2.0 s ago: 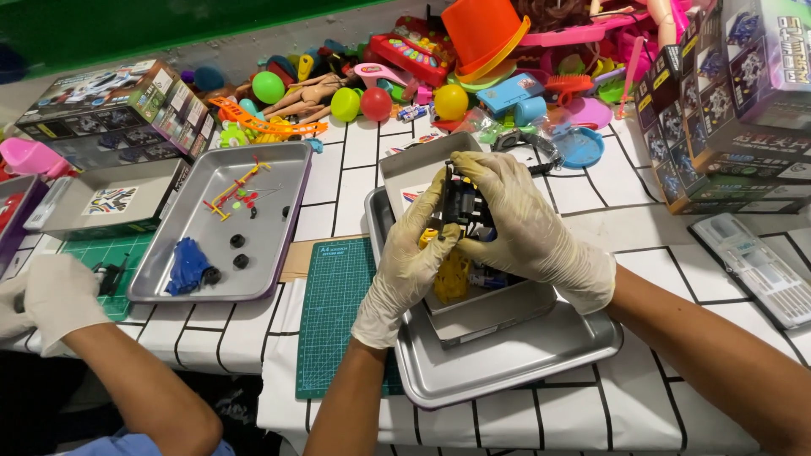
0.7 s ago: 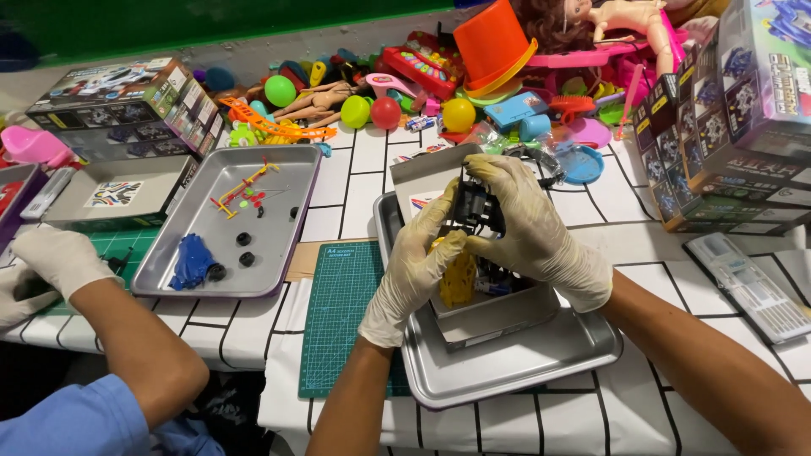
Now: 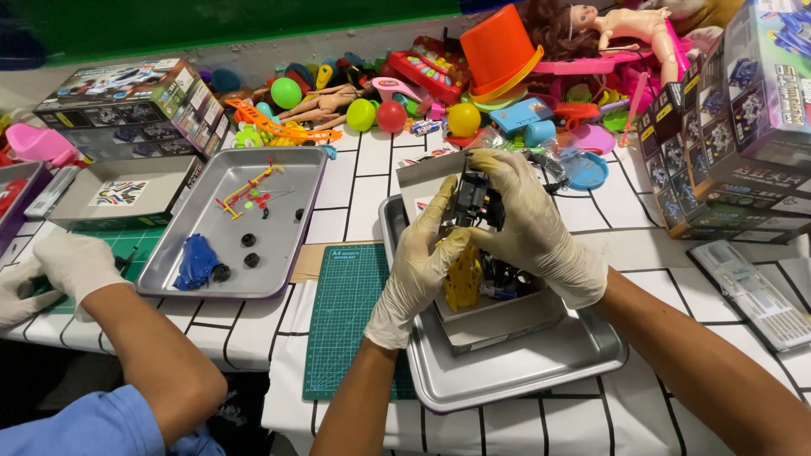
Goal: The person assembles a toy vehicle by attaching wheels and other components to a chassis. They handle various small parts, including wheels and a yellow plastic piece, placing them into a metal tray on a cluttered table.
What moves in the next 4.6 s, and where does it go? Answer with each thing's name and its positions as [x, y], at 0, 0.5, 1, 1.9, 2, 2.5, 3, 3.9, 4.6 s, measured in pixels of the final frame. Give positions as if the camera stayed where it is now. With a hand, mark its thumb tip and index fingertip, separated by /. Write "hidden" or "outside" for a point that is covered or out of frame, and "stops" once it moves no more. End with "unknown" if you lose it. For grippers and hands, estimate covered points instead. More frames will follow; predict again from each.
black toy car chassis: [471, 203] [455, 208] [467, 228] [453, 235] [447, 235] [444, 234] [450, 240] [444, 240] [443, 237]
left hand: [464, 229]/[455, 179] [430, 200]/[439, 190] [445, 209]/[444, 192] [430, 203]/[433, 191] [422, 201]/[424, 188] [424, 204]/[420, 187] [434, 208]/[430, 188] [422, 206]/[419, 188] [423, 196]/[419, 188]
right hand: [455, 230]/[473, 162] [454, 222]/[461, 160] [471, 192]/[470, 174] [481, 193]/[482, 196] [487, 202]/[484, 201] [491, 214]/[485, 209] [489, 220]/[487, 213] [498, 197]/[487, 191] [473, 192]/[467, 176]

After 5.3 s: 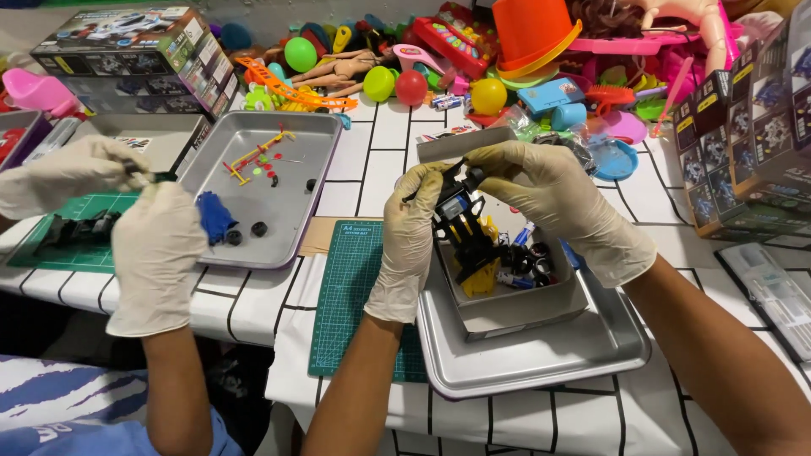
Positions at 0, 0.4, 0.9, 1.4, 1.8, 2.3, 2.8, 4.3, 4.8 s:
black toy car chassis: [463, 222] [459, 223] [456, 225] [457, 227] [459, 225] [459, 221] [454, 222] [482, 198] [482, 187]
black toy wheel with axle: [475, 176] [474, 181] [470, 181] [470, 182] [472, 179] [469, 176] [462, 177] [474, 154] [472, 155]
left hand: [434, 173]/[443, 169] [435, 169]/[439, 168] [425, 169]/[437, 174] [430, 164]/[440, 174] [423, 163]/[436, 169] [445, 177]/[446, 176] [421, 171]/[435, 170] [502, 225]/[452, 137] [507, 222]/[460, 139]
right hand: [471, 183]/[466, 155] [474, 187]/[466, 159] [469, 188]/[463, 165] [470, 187]/[465, 168] [465, 194]/[465, 167] [470, 186]/[466, 163] [466, 182]/[462, 160] [510, 202]/[485, 119] [482, 228]/[473, 117]

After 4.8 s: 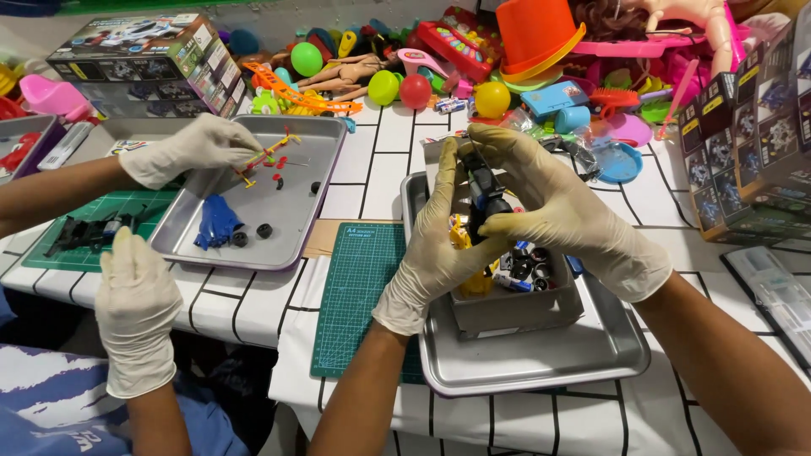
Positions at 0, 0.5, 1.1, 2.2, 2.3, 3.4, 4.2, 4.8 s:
black toy car chassis: [482, 190] [484, 191] [484, 191] [472, 183] [485, 189] [484, 196] [484, 197] [458, 203]
black toy wheel with axle: [471, 158] [472, 161] [472, 161] [442, 158] [445, 158] [495, 149] [490, 152] [434, 159]
left hand: [505, 225]/[460, 142] [503, 237]/[445, 143] [510, 234]/[450, 139] [490, 211]/[432, 145] [478, 203]/[433, 146] [446, 189]/[463, 169] [468, 187]/[468, 150] [433, 176]/[416, 144]
right hand: [481, 231]/[473, 121] [482, 233]/[472, 129] [483, 228]/[474, 131] [500, 178]/[494, 150] [503, 168]/[497, 143] [479, 170]/[490, 140] [478, 168]/[489, 129] [529, 272]/[512, 257]

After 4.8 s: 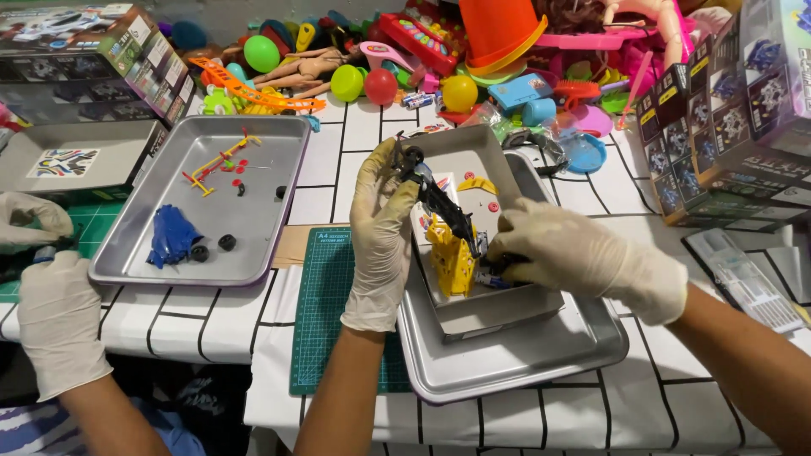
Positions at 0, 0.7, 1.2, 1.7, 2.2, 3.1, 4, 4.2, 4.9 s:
black toy car chassis: [438, 203] [452, 209] [456, 211] [453, 199] [450, 202] [447, 191] [469, 209] stops
black toy wheel with axle: [412, 157] [432, 165] [434, 166] [427, 164] [422, 165] [426, 164] [434, 163] [440, 163] [441, 158]
black toy wheel: [502, 263] [486, 200] [457, 197] [459, 193] [458, 189] [459, 195] [459, 192] [462, 193] [457, 188]
left hand: [412, 176]/[391, 142] [452, 191]/[421, 141] [453, 196]/[423, 140] [442, 182]/[418, 140] [439, 180]/[409, 139] [457, 198]/[418, 138] [454, 201]/[418, 141] [454, 199]/[422, 141] [453, 199]/[435, 192]
right hand: [510, 267]/[493, 252] [475, 210]/[474, 191] [456, 188]/[453, 183] [468, 180]/[462, 178] [455, 193]/[454, 169] [457, 197]/[454, 178] [451, 198]/[453, 183] [458, 200]/[458, 183] [455, 186]/[458, 184]

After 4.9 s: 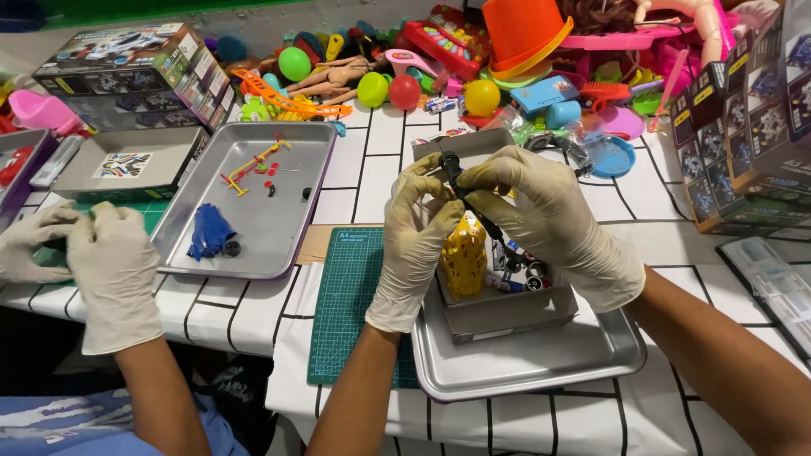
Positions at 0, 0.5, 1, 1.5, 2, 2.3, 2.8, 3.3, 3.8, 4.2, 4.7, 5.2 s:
black toy car chassis: [479, 215] [463, 195] [462, 192] [478, 212] [473, 203] [474, 201] [471, 202] [468, 202] [471, 202] [469, 201] [473, 200] [470, 207]
black toy wheel: [463, 191] [465, 192] [464, 189] [471, 203] stops
left hand: [461, 202]/[443, 195] [462, 202]/[457, 199] [464, 203]/[456, 195] [465, 207]/[440, 182] [483, 220]/[446, 175] [484, 221]/[445, 181] [475, 212]/[440, 171] [480, 221]/[438, 161] [486, 219]/[443, 161] [480, 220]/[435, 160] stops
right hand: [462, 189]/[463, 187] [471, 189]/[463, 183] [467, 188]/[468, 179] [477, 206]/[472, 155] [469, 229]/[460, 148] [469, 225]/[459, 147] [473, 225]/[455, 145] [476, 223]/[460, 157] [472, 229]/[452, 158] [476, 227]/[457, 155] [476, 216]/[462, 150] [474, 218]/[460, 154]

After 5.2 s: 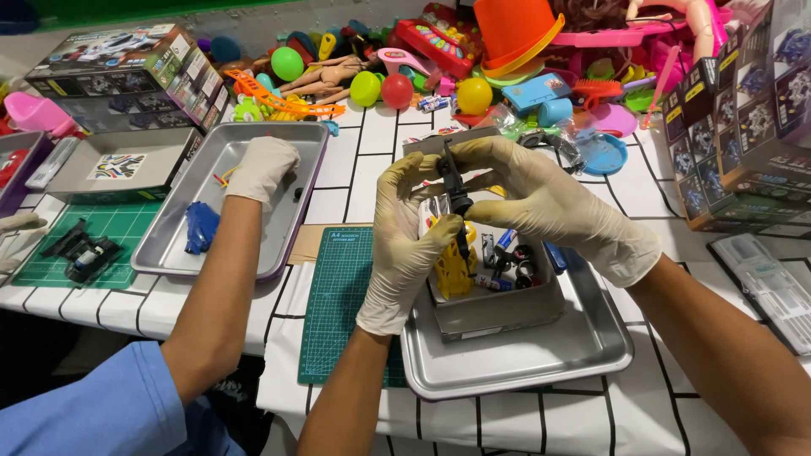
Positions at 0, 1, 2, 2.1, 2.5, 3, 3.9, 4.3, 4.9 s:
black toy car chassis: [456, 205] [452, 207] [474, 200] [470, 201] [461, 197] [456, 200] [454, 198] [455, 195] [447, 196]
black toy wheel with axle: [445, 166] [469, 163] [496, 155] [493, 157] [489, 159] [485, 164] [485, 161] [486, 162] [478, 161]
black toy wheel: [461, 205] [412, 183] [434, 176] [429, 176] [424, 165] [420, 168] stops
left hand: [463, 219]/[419, 158] [441, 193]/[437, 178] [475, 211]/[466, 195] [473, 208]/[468, 195] [458, 194]/[459, 191] [452, 199]/[455, 195] [449, 201]/[451, 197] [444, 203]/[446, 199] [441, 194]/[445, 193]
right hand: [460, 216]/[447, 152] [472, 148]/[466, 137] [492, 137]/[495, 154] [489, 138]/[492, 153] [491, 151]/[492, 121] [481, 158]/[481, 136] [481, 176]/[483, 150] [475, 183]/[482, 160] [489, 161]/[486, 150]

